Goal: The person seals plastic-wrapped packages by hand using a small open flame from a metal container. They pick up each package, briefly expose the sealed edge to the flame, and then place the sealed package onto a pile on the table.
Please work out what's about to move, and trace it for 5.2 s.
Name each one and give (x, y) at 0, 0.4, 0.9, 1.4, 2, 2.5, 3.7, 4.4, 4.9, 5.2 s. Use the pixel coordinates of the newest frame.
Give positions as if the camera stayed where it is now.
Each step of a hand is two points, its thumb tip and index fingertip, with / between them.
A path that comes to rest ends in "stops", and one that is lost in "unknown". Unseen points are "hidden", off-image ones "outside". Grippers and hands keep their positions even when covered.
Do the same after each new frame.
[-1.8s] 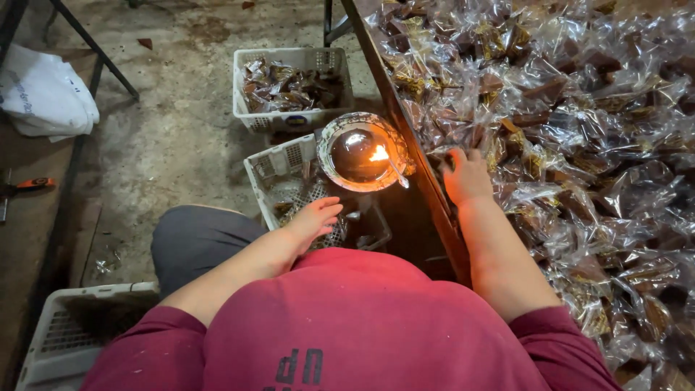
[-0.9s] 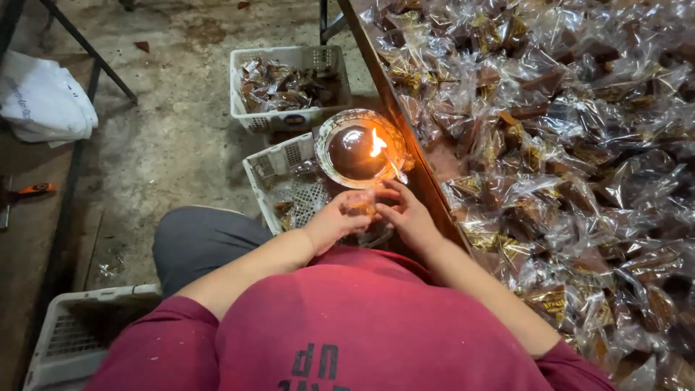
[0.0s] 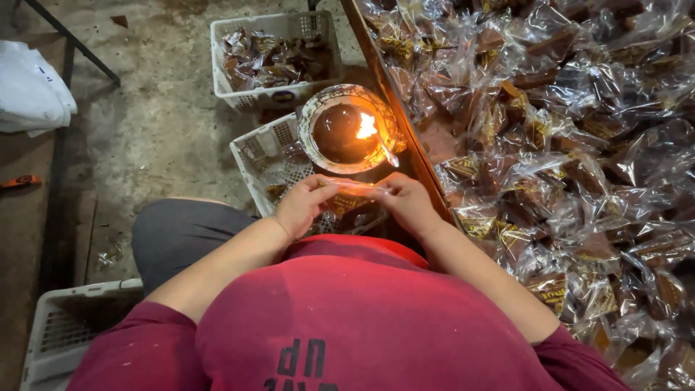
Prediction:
plastic-wrapped brown package: (347, 199) (362, 211) (356, 183) (362, 201) (344, 217) hidden hidden hidden hidden hidden
plastic-wrapped brown package: hidden hidden hidden hidden hidden (453, 149) (346, 197) (353, 179) (367, 196) (352, 189)
left hand: (341, 188)/(338, 185) (373, 225)/(370, 194) (367, 169)/(372, 184) (373, 209)/(373, 204) (347, 202)/(344, 193) (345, 207)/(338, 191) (344, 186)/(338, 179) (364, 172)/(367, 181) (377, 198)/(378, 197) (356, 203)/(348, 175)
right hand: (362, 198)/(369, 193) (375, 185)/(374, 189) (402, 165)/(399, 161) (379, 173)/(376, 172) (386, 180)/(390, 181) (447, 156)/(453, 148) (369, 190)/(379, 195) (405, 159)/(401, 160) (384, 171)/(380, 170) (376, 188)/(379, 192)

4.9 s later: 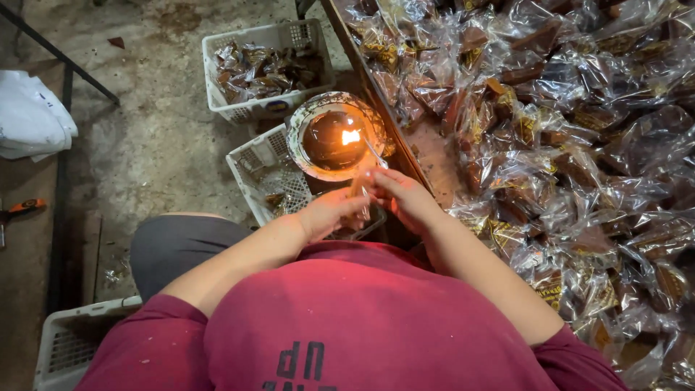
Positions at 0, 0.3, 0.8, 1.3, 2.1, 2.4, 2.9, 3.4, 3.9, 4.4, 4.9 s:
plastic-wrapped brown package: (358, 199) (343, 192) hidden hidden hidden hidden hidden hidden hidden hidden hidden
plastic-wrapped brown package: hidden hidden hidden (467, 138) (338, 201) (337, 191) (346, 221) (351, 214) (343, 182) (353, 203) (325, 214)
left hand: (368, 199)/(371, 199) (348, 206)/(338, 179) (322, 204)/(296, 202) (330, 202)/(330, 188) (343, 221)/(328, 171) (334, 205)/(318, 166) (346, 208)/(340, 204) (363, 223)/(359, 201) (350, 167)/(356, 182) (358, 214)/(357, 198) (327, 204)/(311, 202)
right hand: (373, 172)/(370, 171) (366, 190)/(369, 194) (437, 164)/(460, 145) (456, 153)/(477, 128) (358, 192)/(363, 191) (361, 188)/(368, 185) (360, 191)/(366, 163) (359, 191)/(362, 198) (388, 165)/(386, 162) (368, 177)/(365, 182) (420, 154)/(440, 142)

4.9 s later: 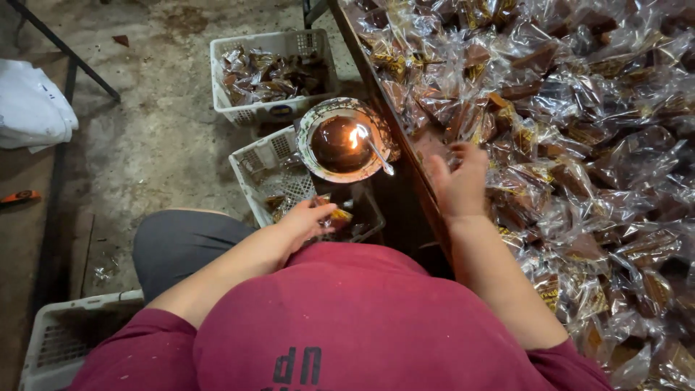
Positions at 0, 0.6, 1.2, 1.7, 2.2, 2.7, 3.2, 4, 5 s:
plastic-wrapped brown package: hidden (356, 195) (345, 209) (331, 199) (334, 207) (337, 202) (358, 193) (358, 204) hidden
left hand: (338, 204)/(320, 202) (323, 180)/(353, 198) (335, 182)/(352, 178) (310, 175)/(338, 183) (322, 191)/(320, 192) (329, 186)/(324, 185) (368, 208)/(356, 197) (357, 207)/(353, 193) (295, 184)/(280, 173)
right hand: (431, 160)/(450, 149) (374, 212)/(381, 213) (368, 200)/(370, 195) (347, 195)/(348, 192) (367, 174)/(368, 150) (355, 194)/(358, 184) (391, 155)/(391, 162) (357, 176)/(358, 183) (389, 168)/(389, 179)

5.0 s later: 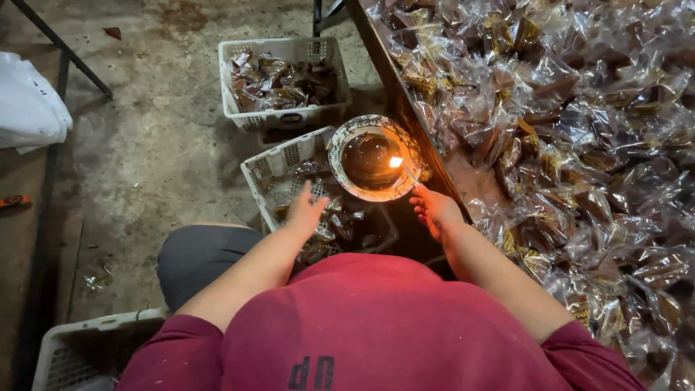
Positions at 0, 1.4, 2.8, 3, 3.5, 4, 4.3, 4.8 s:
metal spoon: (410, 177) (415, 128) (399, 143) (404, 144) (410, 151) (412, 153) (413, 152) (382, 142)
left hand: (326, 196)/(307, 184) (301, 194)/(295, 189) (277, 201)/(278, 202) stops
right hand: (420, 183)/(415, 192) (459, 117)/(462, 115) (435, 120)/(431, 116) (441, 127)/(438, 123) (450, 138)/(448, 136) (454, 140)/(451, 136) (459, 137)/(457, 134) (403, 126)/(399, 124)

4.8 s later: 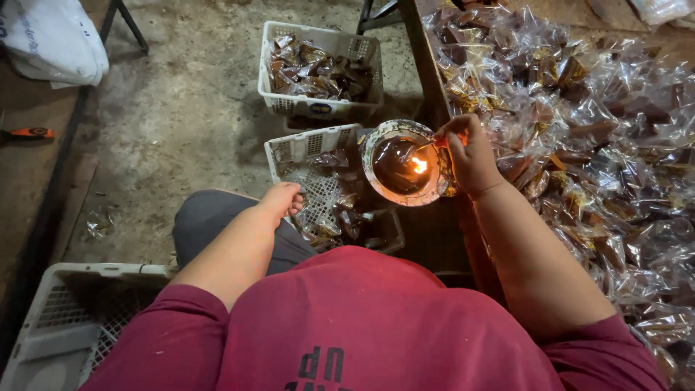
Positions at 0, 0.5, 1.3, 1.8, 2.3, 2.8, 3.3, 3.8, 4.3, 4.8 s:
metal spoon: (424, 147) (432, 148) (446, 155) (449, 159) (457, 158) (443, 154) (445, 159) (442, 163) (444, 169) (454, 159)
right hand: (450, 135)/(446, 132) (473, 129)/(468, 123) (497, 144)/(495, 140) (498, 152)/(499, 149) (507, 149)/(510, 145) (471, 149)/(470, 144) (477, 160)/(474, 155) (481, 168)/(478, 164) (479, 175)/(476, 172) (495, 163)/(494, 159)

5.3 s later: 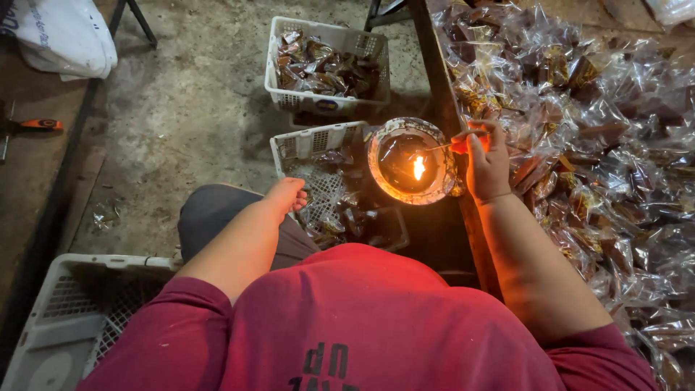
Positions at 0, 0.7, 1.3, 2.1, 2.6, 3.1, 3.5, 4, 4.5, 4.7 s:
metal spoon: (437, 148) (448, 150) (448, 154) (452, 158) (451, 158) (455, 159) (455, 156) (458, 150) (466, 158) (462, 159)
right hand: (473, 135)/(471, 126) (500, 142)/(497, 132) (493, 147)/(489, 138) (490, 152)/(486, 142) (496, 150)/(492, 141) (497, 151)/(494, 144) (498, 152)/(494, 142) (517, 154)/(514, 147) (515, 159)/(515, 156) (510, 161)/(509, 158)

